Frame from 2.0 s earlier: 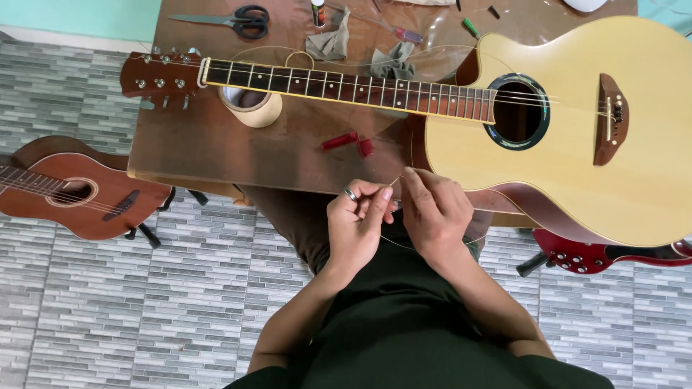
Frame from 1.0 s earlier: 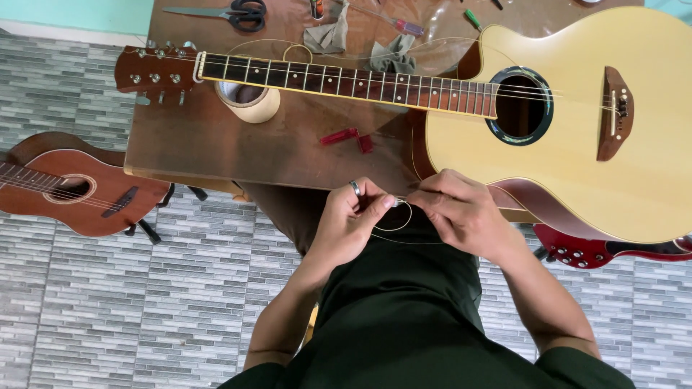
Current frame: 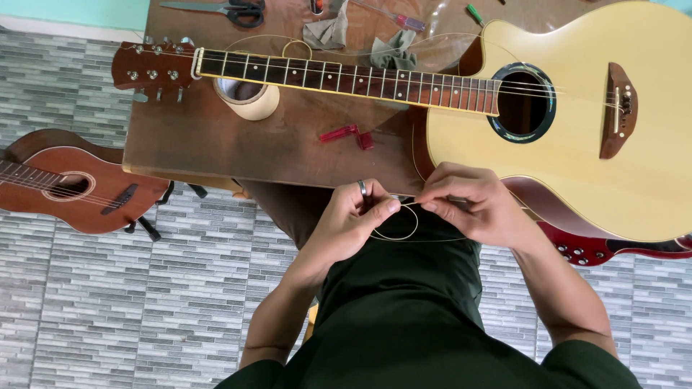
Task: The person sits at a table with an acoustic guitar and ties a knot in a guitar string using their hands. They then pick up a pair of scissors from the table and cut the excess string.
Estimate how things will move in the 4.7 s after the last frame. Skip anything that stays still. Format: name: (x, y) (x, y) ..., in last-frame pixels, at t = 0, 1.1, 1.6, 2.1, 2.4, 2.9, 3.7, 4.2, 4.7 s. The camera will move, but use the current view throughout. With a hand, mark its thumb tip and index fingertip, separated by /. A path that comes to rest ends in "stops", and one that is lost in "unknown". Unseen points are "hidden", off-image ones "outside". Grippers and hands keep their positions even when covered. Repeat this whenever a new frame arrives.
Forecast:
pale bronze guitar string wound into a loop: (397, 221) (401, 212) (403, 198) (406, 205) (406, 206) (404, 196) (399, 200) (404, 199) (398, 196)
left hand: (398, 203)/(395, 214) (395, 194)/(396, 204) (391, 189)/(395, 199) (402, 192)/(403, 196) (403, 191)/(405, 196) (394, 179)/(399, 183) (398, 186)/(399, 185) (396, 183)/(403, 189) (382, 179)/(389, 182)
right hand: (424, 204)/(418, 207) (407, 207)/(402, 202) (407, 193)/(425, 183) (419, 190)/(411, 190) (415, 194)/(411, 190) (428, 195)/(421, 190) (428, 191)/(424, 189) (406, 196)/(406, 184) (432, 179)/(427, 176)

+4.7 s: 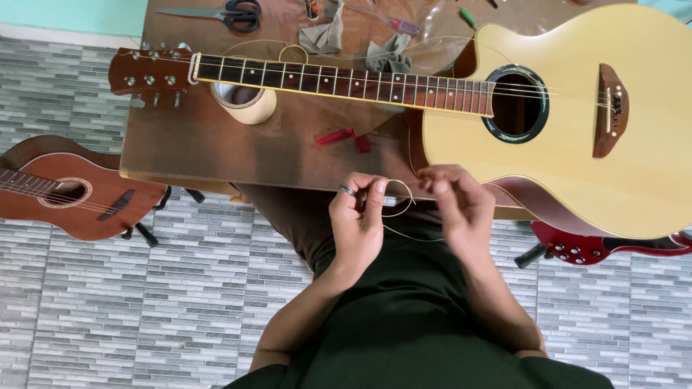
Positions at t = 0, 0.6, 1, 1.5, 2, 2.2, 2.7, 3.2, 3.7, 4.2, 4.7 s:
pale bronze guitar string wound into a loop: (396, 199) (405, 218) (398, 203) (406, 208) (409, 212) (400, 204) (389, 177) (394, 168) (386, 185) (373, 173) (378, 188)
left hand: (379, 182)/(386, 185) (404, 199)/(409, 197) (397, 191)/(399, 199) (402, 192)/(405, 205) (413, 194)/(417, 208) (394, 186)/(400, 200) (374, 171)/(385, 182) (390, 177)/(402, 175) (377, 183)/(387, 192) (357, 178)/(366, 174) (377, 197)/(389, 205)
right hand: (429, 182)/(424, 178) (418, 203)/(414, 208) (424, 192)/(432, 182) (422, 189)/(422, 185) (426, 201)/(422, 217) (430, 190)/(417, 185) (407, 195)/(399, 202) (402, 187)/(394, 176) (408, 192)/(416, 161) (391, 205)/(379, 187) (423, 179)/(411, 184)

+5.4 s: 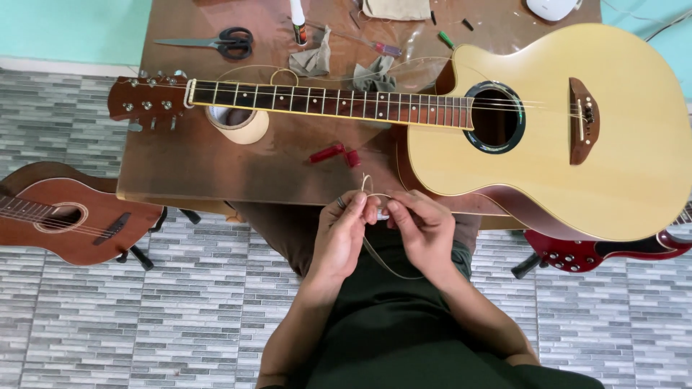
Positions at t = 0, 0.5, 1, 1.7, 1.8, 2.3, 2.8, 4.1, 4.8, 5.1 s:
pale bronze guitar string wound into a loop: (369, 192) (361, 190) (362, 202) (382, 226) (391, 231) (388, 230) (383, 194) (398, 218) (382, 210) (363, 184)
left hand: (363, 195)/(378, 199) (341, 190)/(348, 193) (336, 203)/(342, 209) (373, 228)/(397, 225) (382, 240)/(398, 224) (383, 212)/(386, 245) (373, 198)/(382, 210) (383, 205)/(396, 222) (358, 213)/(366, 212) (361, 199)/(375, 193)
right hand: (388, 203)/(384, 196) (466, 224)/(443, 210) (513, 328)/(494, 312) (400, 253)/(396, 241) (410, 249)/(405, 243) (400, 218)/(394, 220) (388, 230)/(382, 233) (406, 200)/(396, 214) (401, 195)/(388, 203) (388, 221)/(386, 226)

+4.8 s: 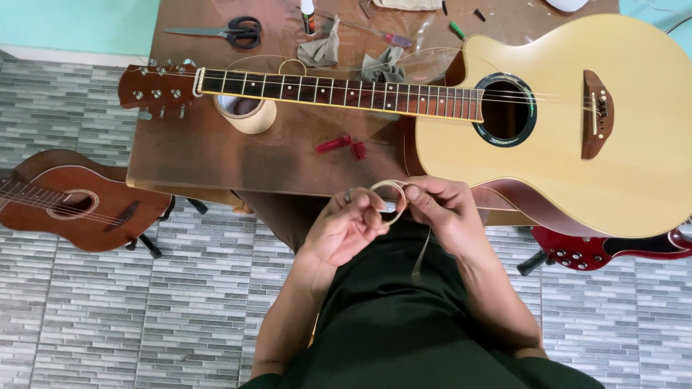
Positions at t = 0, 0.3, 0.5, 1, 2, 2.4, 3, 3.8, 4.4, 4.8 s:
pale bronze guitar string wound into a loop: (387, 202) (369, 175) (385, 194) (400, 209) (399, 194) (397, 211) (395, 198) (396, 206) (383, 212) (387, 197)
left hand: (363, 205)/(371, 204) (367, 191)/(380, 185) (377, 199)/(389, 206) (377, 191)/(379, 212) (390, 199)/(406, 213) (382, 197)/(396, 217) (387, 204)/(405, 218) (379, 195)/(398, 204) (382, 197)/(388, 192) (381, 187)/(377, 168)
right hand: (407, 187)/(393, 194) (393, 213)/(391, 218) (393, 213)/(390, 209) (412, 187)/(396, 195) (398, 195)/(396, 183) (405, 214)/(399, 208) (400, 196)/(404, 186) (405, 213)/(412, 203) (393, 206)/(392, 202) (400, 185)/(397, 179)

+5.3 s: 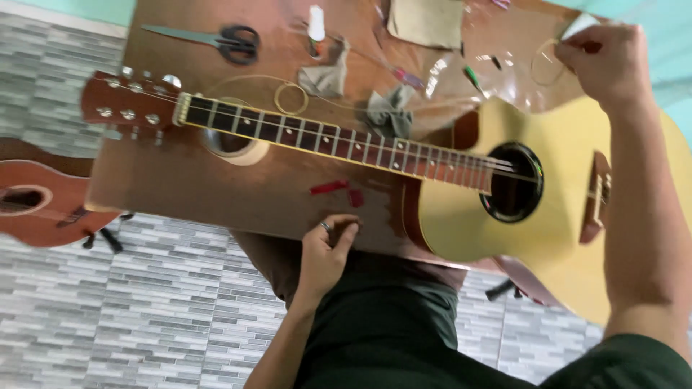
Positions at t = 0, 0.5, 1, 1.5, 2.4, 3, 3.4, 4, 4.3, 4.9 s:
pale bronze guitar string wound into a loop: (548, 63) (434, 48) (296, 99) (283, 77) outside outside (292, 77) (352, 280) (358, 290) (362, 289)
small golden coiled guitar string: (290, 98) (290, 98) (299, 105) (286, 86) (270, 0) outside (241, 20) stops
left hand: (354, 226)/(358, 221) (329, 194)/(333, 190) (293, 198)/(299, 192) (281, 193)/(287, 189) (259, 1)/outside outside (274, 83)/(267, 73) (356, 271)/(364, 269) (344, 281)/(358, 270) (352, 276)/(361, 272)
right hand: (557, 50)/(563, 47) (439, 48)/(441, 55) (291, 81)/(298, 86) (286, 62)/(290, 62) outside outside (314, 80)/(320, 78) (360, 288)/(353, 262) (377, 291)/(367, 292) (373, 281)/(376, 277)

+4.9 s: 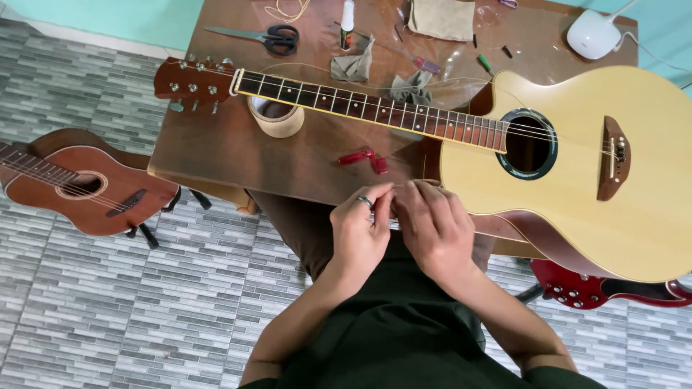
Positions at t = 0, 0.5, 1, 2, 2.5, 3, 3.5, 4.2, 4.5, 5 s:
pale bronze guitar string wound into a loop: (394, 202) (401, 207) (402, 205) (413, 192) (405, 197) (399, 205) (396, 210) (401, 214) (398, 209) (393, 195)
left hand: (385, 190)/(393, 186) (387, 195)/(395, 193) (391, 190)/(398, 186) (403, 195)/(400, 184) (390, 210)/(399, 185) (387, 196)/(391, 195) (392, 197)/(396, 194) (389, 193)/(387, 213) (380, 185)/(388, 200) (371, 175)/(380, 191)
right hand: (403, 198)/(407, 186) (417, 199)/(410, 198) (415, 194)/(415, 186) (431, 189)/(428, 178) (425, 187)/(416, 177) (409, 197)/(402, 181) (415, 192)/(401, 191) (424, 201)/(412, 195) (417, 199)/(402, 181) (412, 199)/(415, 184)

